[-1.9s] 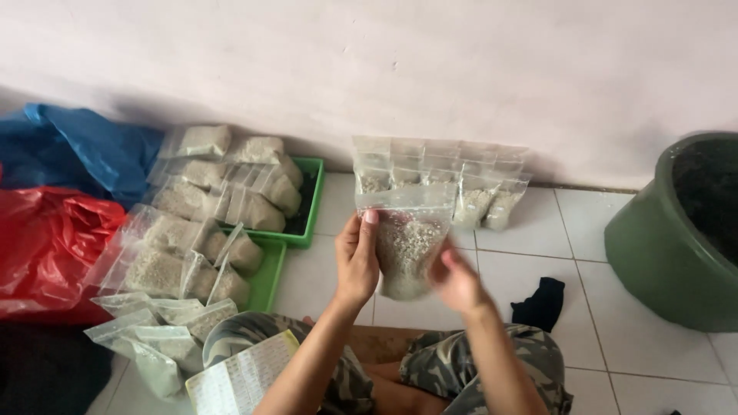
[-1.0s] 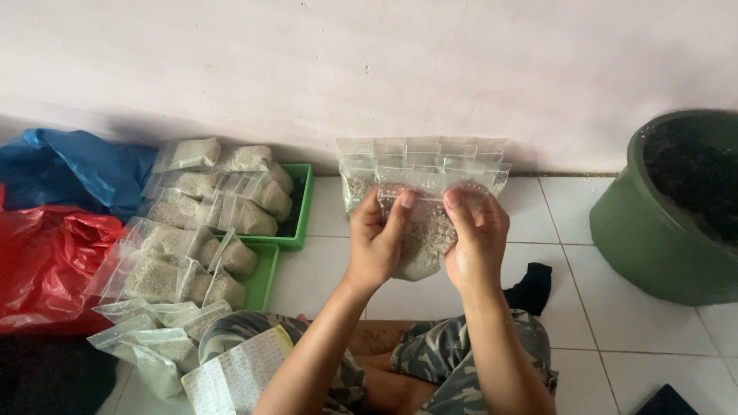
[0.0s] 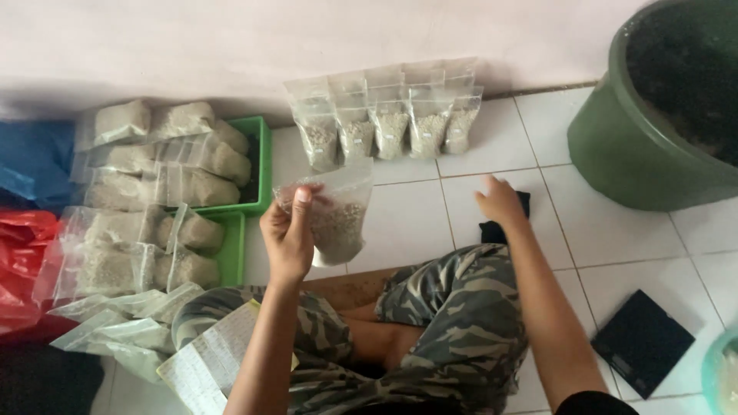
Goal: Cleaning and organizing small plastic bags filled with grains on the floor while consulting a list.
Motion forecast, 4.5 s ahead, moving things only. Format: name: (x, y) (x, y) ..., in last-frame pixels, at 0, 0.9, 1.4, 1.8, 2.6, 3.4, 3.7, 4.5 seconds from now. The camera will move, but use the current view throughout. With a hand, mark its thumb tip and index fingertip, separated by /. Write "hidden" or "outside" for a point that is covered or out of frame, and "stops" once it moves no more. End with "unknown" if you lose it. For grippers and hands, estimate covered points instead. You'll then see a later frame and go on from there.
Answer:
clear zip bag of grains: (336, 214) (375, 229) (354, 209) (381, 212) (350, 178) (361, 210) (386, 239) (376, 225)
black cloth: (507, 219) (420, 181) (383, 223) (439, 181) (400, 241) (428, 223) (429, 170) (385, 190)
left hand: (305, 188)/(321, 188) (371, 197)/(380, 199) (365, 199)/(373, 207) (354, 180)/(368, 182) (287, 149)/(313, 144) (324, 179)/(345, 179) (370, 208)/(385, 216) (361, 194)/(377, 200)
right hand: (477, 194)/(488, 179) (425, 197)/(430, 176) (382, 218)/(380, 192) (466, 176)/(439, 158) (415, 214)/(398, 204) (452, 195)/(426, 194) (466, 173)/(442, 158) (425, 190)/(406, 185)

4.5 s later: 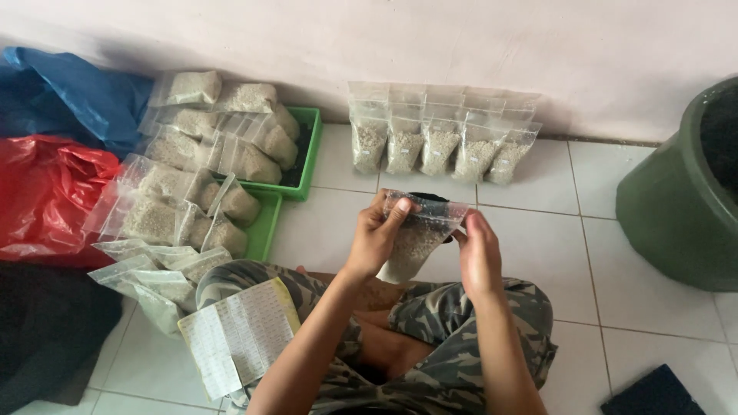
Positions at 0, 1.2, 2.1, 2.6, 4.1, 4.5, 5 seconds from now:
clear zip bag of grains: (415, 236) (453, 234) (428, 245) (412, 246) (416, 258) (422, 242) (406, 246)
black cloth: (429, 204) (357, 252) (396, 245) (362, 233) (344, 235) (362, 237) (375, 251)
left hand: (408, 204)/(421, 212) (349, 212)/(340, 220) (403, 225)/(398, 213) (370, 206)/(376, 200) (390, 216)/(390, 210) (402, 214)/(400, 199) (379, 232)/(373, 219)
right hand: (469, 213)/(449, 204) (476, 214)/(471, 211) (440, 227)/(435, 223) (433, 232)/(426, 231) (443, 240)/(436, 239) (452, 228)/(447, 227) (428, 235)/(428, 233)

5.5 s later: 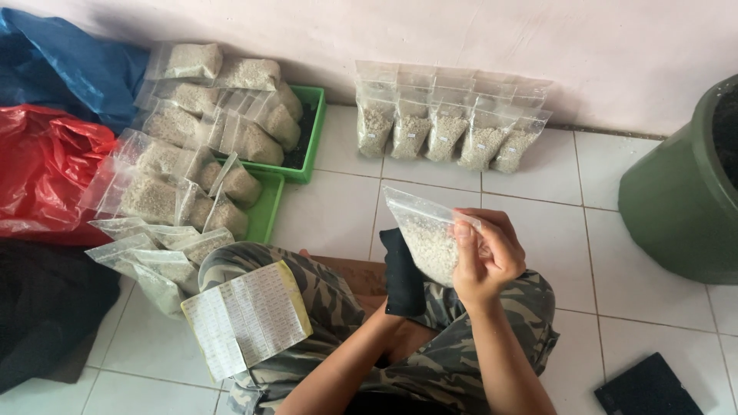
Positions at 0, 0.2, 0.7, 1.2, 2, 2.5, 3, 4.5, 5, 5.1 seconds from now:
clear zip bag of grains: (429, 236) (432, 234) (421, 239) (422, 239) (434, 229) (419, 227) (430, 243) (422, 203) (426, 217) (428, 209)
black cloth: (401, 272) (402, 270) (394, 265) (392, 264) (404, 271) (386, 264) (395, 270) (376, 249) stops
left hand: (395, 233)/(395, 225) (400, 235)/(395, 223) (407, 237)/(399, 225) (404, 235)/(400, 228) (429, 238)/(436, 237) (424, 229)/(413, 231) (419, 231)/(411, 229) (378, 222)/(395, 221) (405, 272)/(380, 224) (393, 231)/(374, 220)
right hand: (460, 221)/(459, 220) (463, 221)/(461, 218) (450, 233)/(449, 230) (454, 235)/(451, 232) (466, 239)/(465, 232) (487, 250)/(450, 226) (436, 214)/(411, 214) (455, 181)/(448, 190) (462, 181)/(453, 194) (460, 182)/(452, 195)

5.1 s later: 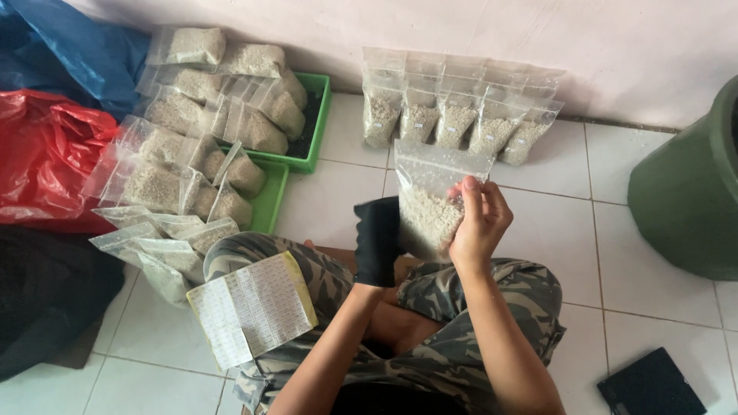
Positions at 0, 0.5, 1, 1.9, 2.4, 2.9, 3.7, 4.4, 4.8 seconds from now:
clear zip bag of grains: (434, 203) (429, 209) (435, 217) (424, 223) (438, 195) (400, 194) (258, 140) (269, 147) (270, 146)
black cloth: (376, 240) (392, 228) (367, 210) (370, 224) (411, 252) (396, 264) stops
left hand: (396, 224)/(378, 213) (386, 201)/(401, 195) (360, 188)/(358, 185) (368, 203)/(374, 197) (427, 252)/(420, 230) (344, 191)/(352, 180) (272, 151)/(261, 146) (277, 157)/(268, 153) (277, 156)/(268, 152)
right hand: (467, 176)/(459, 189) (457, 184)/(448, 199) (469, 180)/(461, 198) (458, 186)/(451, 203) (472, 176)/(461, 189) (429, 159)/(424, 176) (271, 123)/(279, 83) (275, 127)/(280, 78) (277, 133)/(282, 79)

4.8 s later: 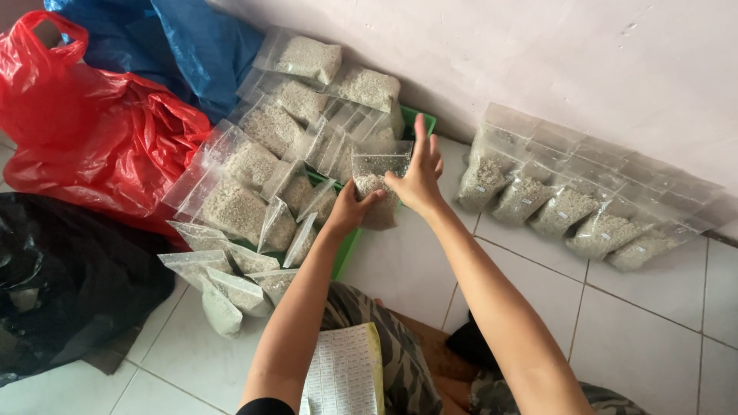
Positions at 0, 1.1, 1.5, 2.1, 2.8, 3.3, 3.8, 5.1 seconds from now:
clear zip bag of grains: (378, 182) (373, 194) (373, 196) (379, 189) (389, 190) (485, 231) (626, 337) (628, 391)
left hand: (382, 195)/(368, 182) (386, 200)/(371, 183) (387, 203)/(374, 187) (388, 199)/(374, 183) (392, 199)/(376, 182) (478, 227)/(455, 207) (571, 345)/(547, 272) (556, 386)/(548, 320)
right hand: (393, 173)/(421, 117) (379, 177)/(375, 121) (373, 171)/(377, 121) (397, 170)/(425, 125) (418, 179)/(461, 143) (473, 266)/(474, 237) (549, 338)/(541, 299) (582, 351)/(576, 328)

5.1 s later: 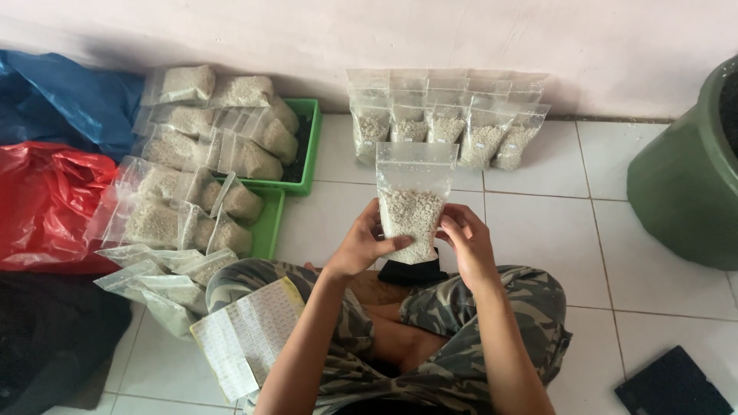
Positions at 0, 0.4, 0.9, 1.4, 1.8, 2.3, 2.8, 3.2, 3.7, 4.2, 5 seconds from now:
clear zip bag of grains: (413, 205) (423, 253) (411, 289) (410, 199) (407, 196) (409, 199) (403, 193) stops
white label sheet with yellow edge: (247, 337) (247, 337) (247, 337) (247, 337) (247, 337) (247, 337) (247, 337) (247, 337) (256, 312) (269, 303) (362, 283)
left hand: (412, 243)/(402, 204) (405, 262)/(424, 250) (400, 260)/(422, 256) (400, 213)/(393, 196) (395, 209)/(392, 201) (397, 212)/(391, 203) (387, 232)/(383, 223) (373, 255)/(374, 245) (264, 259)/(256, 253) (270, 266)/(270, 268) (350, 272)/(354, 265)
right hand: (441, 219)/(438, 207) (452, 225)/(425, 206) (436, 266)/(430, 266) (423, 198)/(423, 193) (418, 201)/(421, 193) (419, 204)/(428, 197) (425, 217)/(430, 212) (388, 253)/(388, 244) (290, 280)/(296, 273) (299, 269)/(301, 272) (381, 270)/(381, 265)

